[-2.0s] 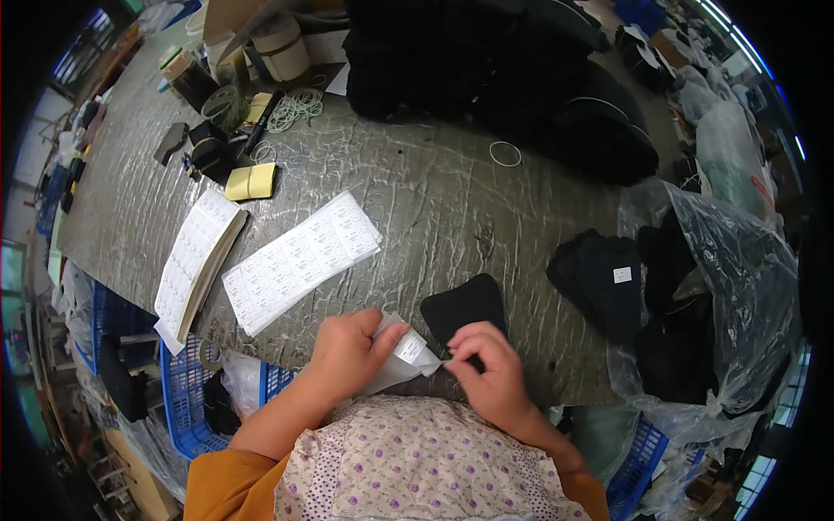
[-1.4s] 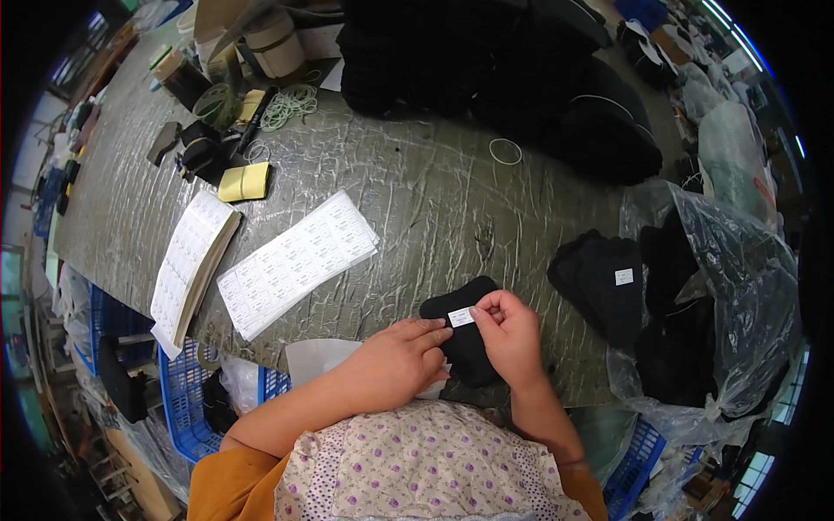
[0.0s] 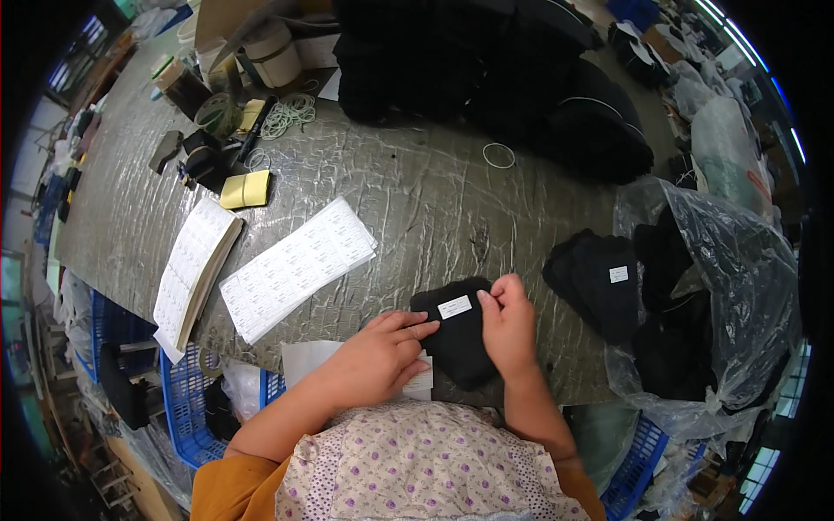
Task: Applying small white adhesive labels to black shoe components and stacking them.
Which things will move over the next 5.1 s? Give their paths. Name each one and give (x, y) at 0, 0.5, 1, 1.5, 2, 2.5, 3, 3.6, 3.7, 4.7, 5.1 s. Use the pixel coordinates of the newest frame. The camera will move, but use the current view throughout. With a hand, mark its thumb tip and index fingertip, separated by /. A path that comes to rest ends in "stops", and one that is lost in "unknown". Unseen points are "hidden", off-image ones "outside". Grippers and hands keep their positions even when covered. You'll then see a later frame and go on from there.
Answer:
white label backing sheet: (326, 359) (385, 374) (318, 365) (321, 366) (321, 366) (322, 365) (320, 368) (396, 376) (390, 383) (328, 363) (331, 362)
small white label: (455, 307) (516, 248) (516, 248) (516, 248) (516, 248) (516, 248) (516, 248) hidden hidden hidden hidden
small white label: hidden hidden (461, 312) (443, 320) (444, 318) (441, 317) (499, 277) (517, 259) stops
small white label: hidden hidden hidden hidden hidden hidden hidden (427, 346) (459, 319) (447, 321) (449, 319)
black fabric shoe piece: (464, 328) (502, 264) (502, 264) (502, 264) (502, 264) (502, 264) (502, 264) hidden hidden hidden hidden
black fabric shoe piece: hidden (450, 335) (450, 335) (450, 335) (450, 335) (448, 336) (499, 304) (510, 274) stops
left hand: (419, 371)/(415, 353) (406, 338)/(402, 335) (422, 378)/(412, 366) (426, 378)/(413, 363) (428, 374)/(420, 364) (426, 371)/(415, 363) (415, 372)/(413, 359) (401, 339)/(393, 345) (411, 355)/(400, 354) (423, 375)/(419, 363) (424, 373)/(418, 365)
right hand: (483, 293)/(495, 293) (466, 315)/(474, 306) (469, 305)/(475, 307) (453, 313)/(457, 315) (454, 312)/(463, 302) (456, 309)/(474, 291) (527, 264)/(536, 264) (446, 340)/(451, 339) (469, 318)/(472, 318) (457, 313)/(461, 314) (457, 313)/(468, 299)

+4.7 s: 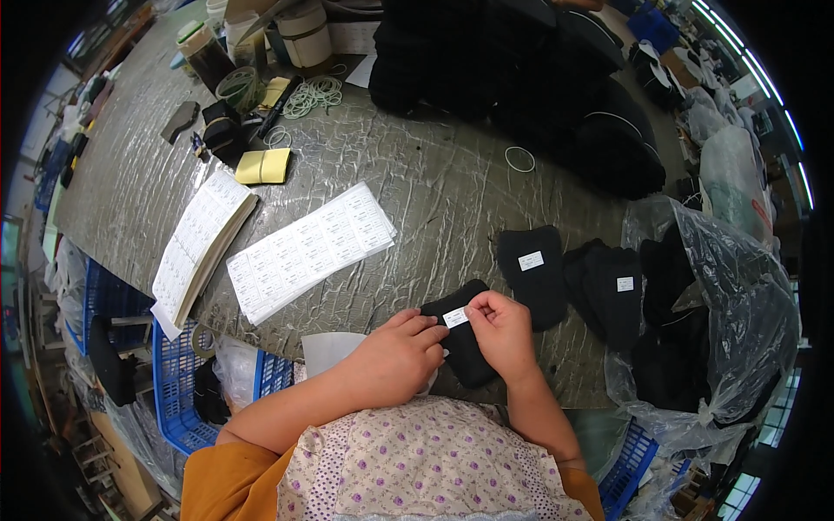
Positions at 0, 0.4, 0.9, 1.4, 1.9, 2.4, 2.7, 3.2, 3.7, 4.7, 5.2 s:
white label backing sheet: (335, 350) (337, 350) (332, 353) (329, 354) (416, 372) (338, 347) (336, 348) (335, 347) (335, 347) (510, 370) (560, 446)
small white label: (456, 317) (459, 315) (457, 315) (473, 311) (533, 272) (533, 272) (533, 272) (533, 272) (533, 272) hidden hidden
small white label: hidden hidden hidden hidden (442, 338) (460, 318) (454, 317) (455, 315) (525, 262) stops
black fabric shoe piece: (464, 335) (464, 335) (466, 333) (480, 331) (535, 286) (535, 286) (535, 286) (535, 286) (535, 286) hidden hidden
black fabric shoe piece: hidden hidden hidden hidden (460, 327) (460, 327) (460, 327) (460, 327) (461, 336) (524, 279) (524, 279)
left hand: (430, 368)/(427, 356) (431, 366)/(425, 359) (420, 368)/(418, 360) (416, 361)/(412, 355) (427, 349)/(414, 349) (422, 372)/(418, 357) (424, 371)/(421, 353) (420, 368)/(418, 358) (421, 366)/(425, 351) (475, 384)/(484, 361) (492, 275)/(493, 235)
right hand: (466, 310)/(470, 311) (466, 309)/(477, 296) (483, 305)/(493, 299) (506, 298)/(515, 298) (456, 336)/(457, 325) (472, 311)/(471, 315) (466, 312)/(466, 315) (464, 311)/(469, 309) (478, 305)/(492, 288) (550, 368)/(552, 353) (574, 449)/(585, 447)

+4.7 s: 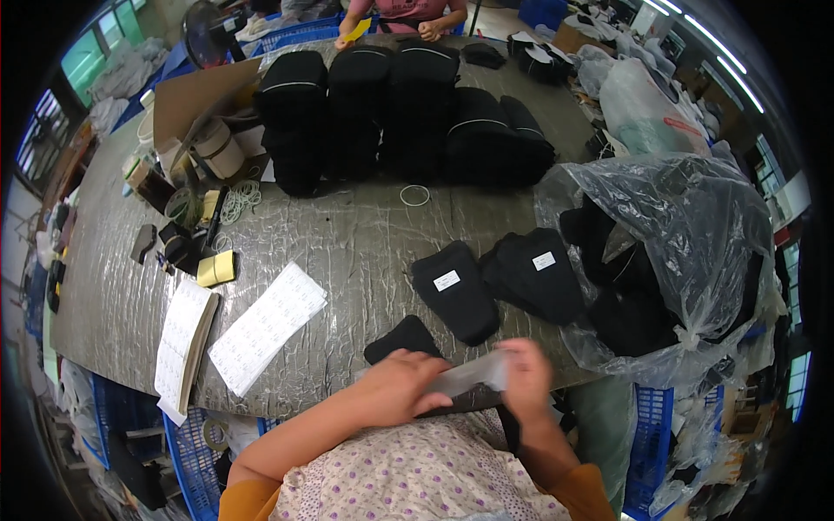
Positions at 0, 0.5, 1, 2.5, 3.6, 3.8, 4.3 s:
white label backing sheet: (467, 376) (572, 431) hidden hidden hidden hidden hidden
small white label: (446, 280) (446, 280) (424, 308) hidden hidden hidden hidden
stack of black shoe pieces: (534, 274) (534, 274) (534, 274) (494, 314) (498, 312) (491, 314) (498, 317)
left hand: (435, 398)/(437, 376) (420, 301)/(412, 267) (423, 323)/(414, 299) (494, 282)/(500, 276) (477, 337)/(478, 272) (492, 303)/(483, 264) (495, 316)/(495, 261)
right hand: (508, 362)/(505, 348) (587, 429)/(598, 422) (464, 348)/(498, 304) (494, 359)/(528, 286) (482, 364)/(515, 285) stops

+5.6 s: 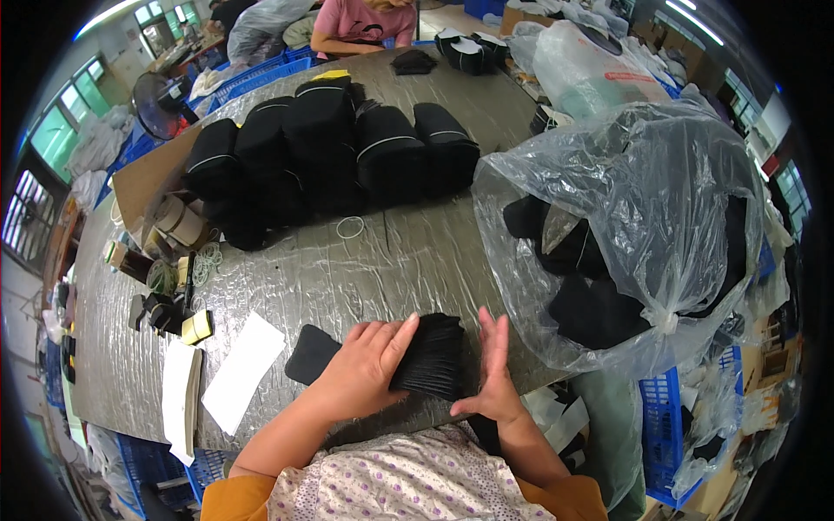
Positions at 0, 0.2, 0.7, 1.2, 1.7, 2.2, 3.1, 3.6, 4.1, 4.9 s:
black fabric shoe piece: hidden hidden hidden (409, 380) (418, 372) (420, 373) (418, 365) (414, 375) hidden hidden
stack of black shoe pieces: (425, 356) (429, 369) (424, 363) (409, 378) (418, 371) (420, 371) (418, 367) (417, 379) (424, 365) (451, 318)
left hand: (403, 398)/(414, 315) (404, 405)/(420, 324) (415, 401)/(433, 323) (405, 377)/(410, 308) (404, 373)/(404, 345) (406, 372)/(399, 347) (394, 396)/(408, 382) (405, 418)/(407, 384) (403, 396)/(417, 319) (443, 359)/(403, 276)
right hand: (450, 412)/(504, 314) (437, 428)/(460, 321) (417, 404)/(444, 316) (426, 375)/(441, 320) (462, 325)/(422, 344) (469, 325)/(423, 349) (463, 325)/(423, 345) (429, 376)/(441, 332) (429, 403)/(457, 321) (463, 354)/(455, 302)

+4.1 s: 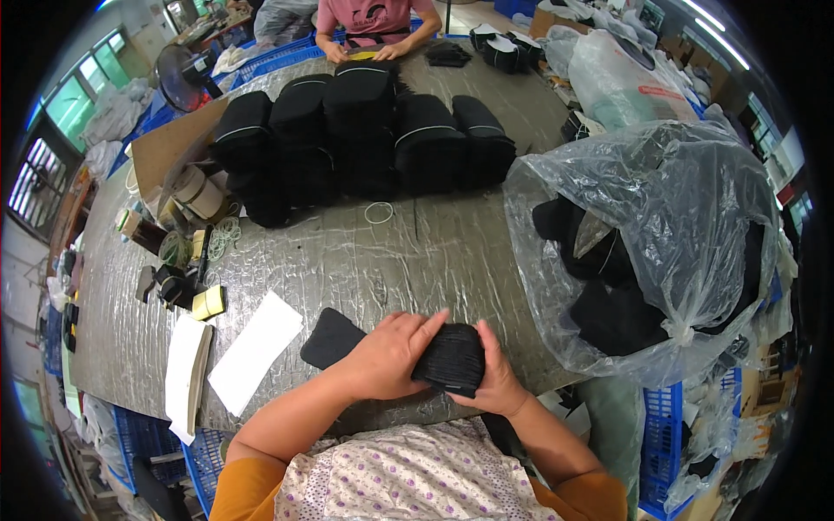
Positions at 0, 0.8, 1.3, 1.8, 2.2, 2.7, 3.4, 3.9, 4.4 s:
stack of black shoe pieces: (446, 358) (479, 313) (512, 309) (469, 335) (481, 337) (478, 326) (440, 346) (451, 353) (446, 330)
white rubber band: (378, 212) (378, 212) (386, 209) (428, 271) (396, 304) (466, 320) (455, 347) (453, 340) (451, 332)
left hand: (421, 388)/(444, 311) (468, 353)/(434, 267) (400, 232)/(388, 219) (430, 268)/(436, 268) (364, 308)/(423, 274) (412, 350)/(408, 336) (419, 320)/(419, 316) (450, 335)/(443, 331) (425, 336)/(424, 330)
right hand: (446, 397)/(484, 316) (490, 350)/(481, 297) (534, 337)/(509, 295) (502, 342)/(472, 287) (502, 361)/(493, 292) (488, 328)/(476, 292) (453, 379)/(462, 301) (442, 379)/(468, 305) (445, 364)/(467, 297)

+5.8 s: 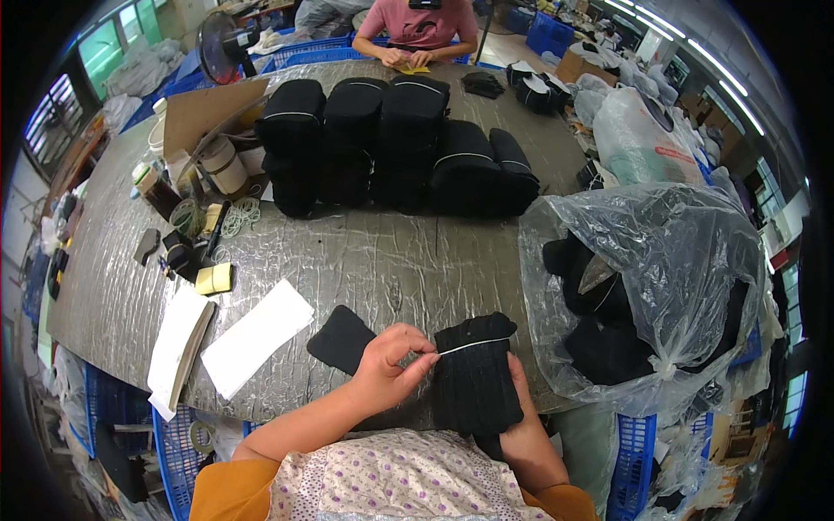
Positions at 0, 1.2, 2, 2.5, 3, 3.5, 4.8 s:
stack of black shoe pieces: (477, 374) (471, 388) (502, 315) (489, 124) (484, 127) (478, 112) (478, 112)
white rubber band: (469, 345) (464, 355) (515, 275) (489, 90) stops
left hand: (431, 360)/(426, 353) (434, 364)/(430, 359) (418, 344)/(418, 319) (383, 343)/(386, 320) (372, 341)/(378, 325) (357, 353)/(365, 338) (469, 317)/(476, 305)
right hand: (504, 355)/(464, 350) (452, 384)/(433, 386) (540, 301)/(513, 289) (500, 104)/(488, 120) (503, 97)/(493, 129) (513, 189)/(515, 186) (499, 364)/(503, 365)

